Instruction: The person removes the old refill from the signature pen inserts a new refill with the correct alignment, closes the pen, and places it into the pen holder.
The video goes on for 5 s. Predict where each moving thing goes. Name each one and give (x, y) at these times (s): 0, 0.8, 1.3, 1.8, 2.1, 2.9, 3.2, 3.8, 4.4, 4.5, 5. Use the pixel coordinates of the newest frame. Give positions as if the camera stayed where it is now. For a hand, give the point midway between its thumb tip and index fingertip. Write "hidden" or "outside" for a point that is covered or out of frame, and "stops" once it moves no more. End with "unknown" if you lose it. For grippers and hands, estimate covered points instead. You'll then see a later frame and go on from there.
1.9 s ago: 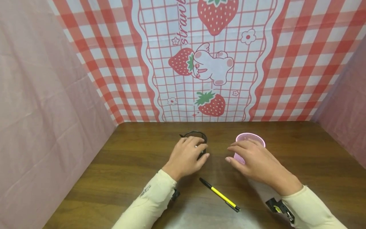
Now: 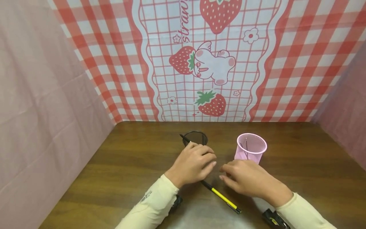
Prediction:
yellow and black pen: (220, 196) (220, 196) (220, 196) (221, 196) (222, 192) (224, 188) (224, 186) (223, 177) (225, 169) (225, 167) (225, 164)
left hand: (218, 159) (214, 164) (212, 166) (212, 167) (210, 167) (209, 166) (210, 166) (212, 160) (213, 156) (213, 158) (213, 161)
right hand: (224, 175) (224, 186) (222, 193) (223, 197) (226, 194) (230, 189) (231, 187) (229, 179) (231, 169) (230, 168) (230, 164)

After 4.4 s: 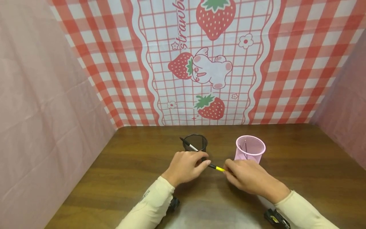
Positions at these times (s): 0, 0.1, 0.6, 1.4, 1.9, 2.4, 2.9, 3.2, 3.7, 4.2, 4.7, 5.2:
left hand: (212, 158) (212, 160) (212, 162) (214, 164) stops
right hand: (230, 171) (229, 170) (229, 166) (227, 166) stops

